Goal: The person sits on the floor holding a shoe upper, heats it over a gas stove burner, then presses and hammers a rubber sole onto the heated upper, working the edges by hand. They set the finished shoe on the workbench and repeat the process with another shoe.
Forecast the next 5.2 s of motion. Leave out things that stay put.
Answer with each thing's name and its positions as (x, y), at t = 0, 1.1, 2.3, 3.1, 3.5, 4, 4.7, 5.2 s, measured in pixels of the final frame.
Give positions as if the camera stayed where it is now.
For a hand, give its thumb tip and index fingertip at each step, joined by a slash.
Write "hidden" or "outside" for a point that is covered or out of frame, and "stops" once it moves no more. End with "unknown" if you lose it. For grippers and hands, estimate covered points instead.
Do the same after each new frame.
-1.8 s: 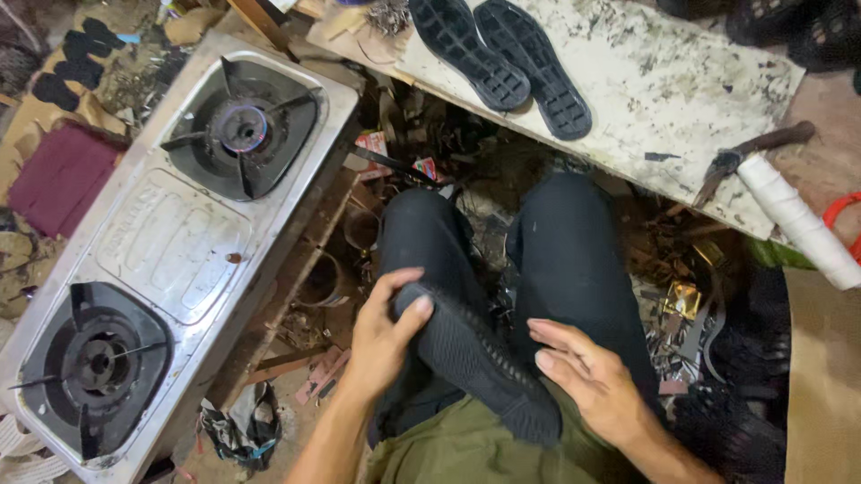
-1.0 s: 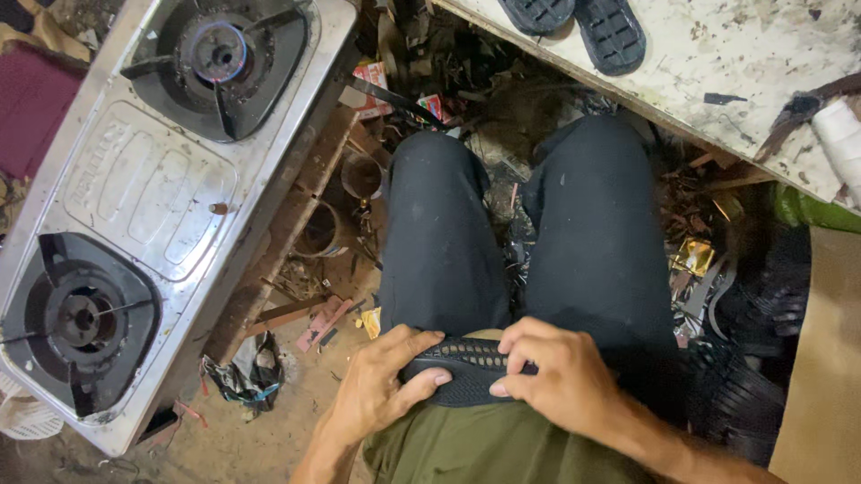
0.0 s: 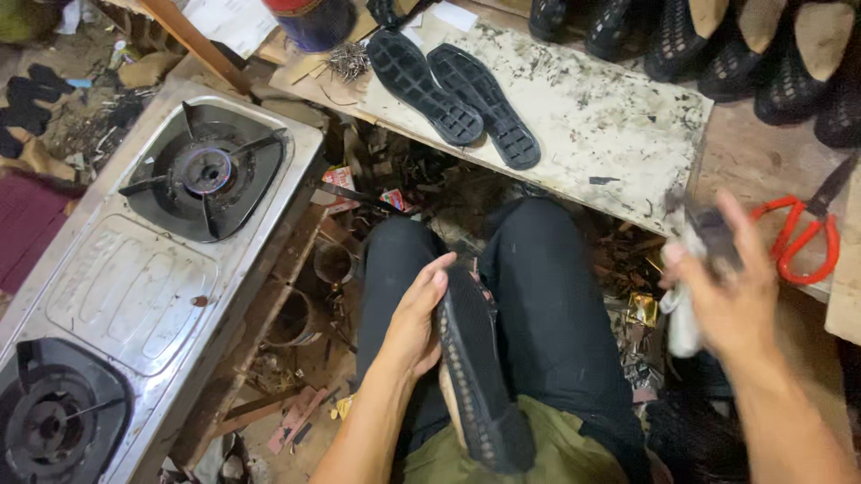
black woven shoe on a wooden last: (479, 370) (484, 331) (472, 324) (529, 410) (552, 417) (559, 368) (472, 346) (470, 334)
hammer with white-wrapped handle: (686, 269) (567, 349) (573, 318) (646, 390) (675, 405) (669, 437) (590, 431) (584, 387)
left hand: (442, 278)/(459, 259) (515, 291)/(478, 257) (501, 292)/(480, 254) (556, 428)/(543, 368) (592, 452)/(545, 322) (493, 377)/(540, 366) (459, 343)/(503, 348) (462, 343)/(495, 343)
right hand: (676, 259)/(719, 205) (536, 312)/(548, 342) (519, 283)/(550, 319) (590, 410)/(573, 393) (618, 384)/(596, 345) (630, 449)/(642, 372) (542, 416)/(543, 389) (536, 369)/(532, 362)

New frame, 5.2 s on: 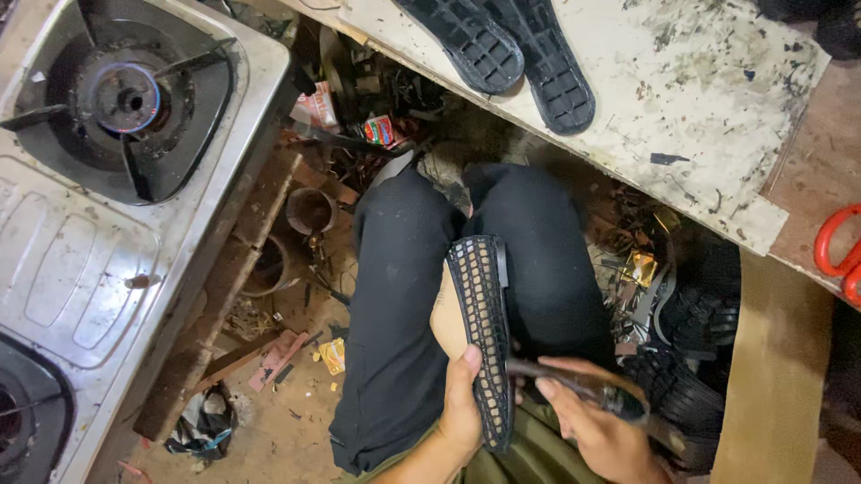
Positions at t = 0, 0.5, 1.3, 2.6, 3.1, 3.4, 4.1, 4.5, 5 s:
black woven shoe on a wooden last: (476, 336) (475, 332) (488, 344) (489, 293) (489, 382) outside outside (489, 366) (481, 329)
hammer with white-wrapped handle: (599, 401) (571, 342) (586, 365) (623, 274) (637, 399) (701, 478) outside (617, 452) (605, 402)
left hand: (468, 350)/(505, 346) (469, 344)/(514, 344) (491, 282)/(489, 255) (511, 296)/(491, 257) (508, 428)/(496, 359) outside/(513, 468) (412, 482)/(418, 421) (470, 382)/(516, 377) (469, 361)/(487, 334)
right hand: (550, 384)/(545, 370) (536, 304)/(545, 346) (558, 335)/(547, 319) (553, 274)/(540, 275) (590, 410)/(571, 373) outside/(603, 452) outside/(602, 439) (573, 452)/(563, 395) (559, 409)/(546, 395)

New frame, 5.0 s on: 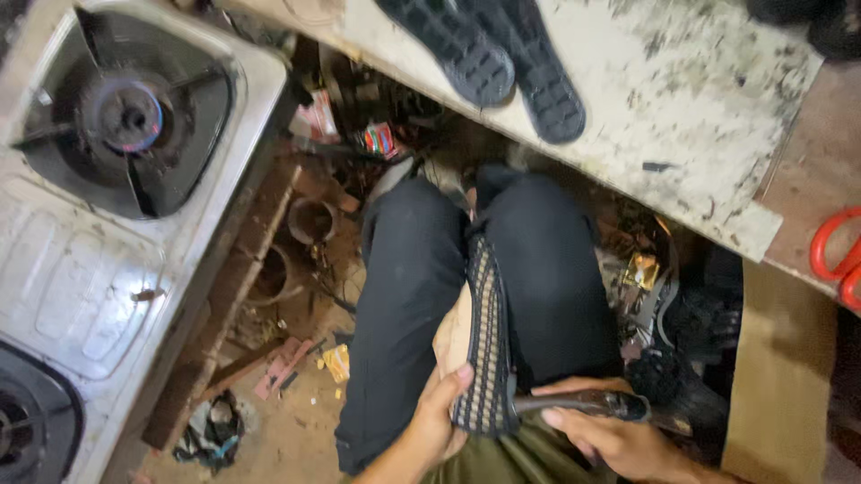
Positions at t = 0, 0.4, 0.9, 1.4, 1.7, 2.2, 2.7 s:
black woven shoe on a wooden last: (479, 339) (479, 340) (484, 351) (503, 410) (470, 333) (474, 294) (472, 298)
hammer with white-wrapped handle: (603, 410) (593, 389) (578, 374) (578, 401) (548, 396) outside (573, 411)
left hand: (467, 370)/(485, 343) (464, 371)/(483, 345) (467, 374)/(506, 368) (432, 472)/(476, 375) (405, 392)/(392, 323) (397, 289)/(393, 264) (399, 291)/(390, 269)
right hand: (557, 417)/(545, 403) (539, 389)/(527, 378) (533, 356)/(538, 385) (552, 418)/(560, 403) (535, 421)/(539, 362) (556, 422)/(561, 346) (530, 410)/(527, 344)

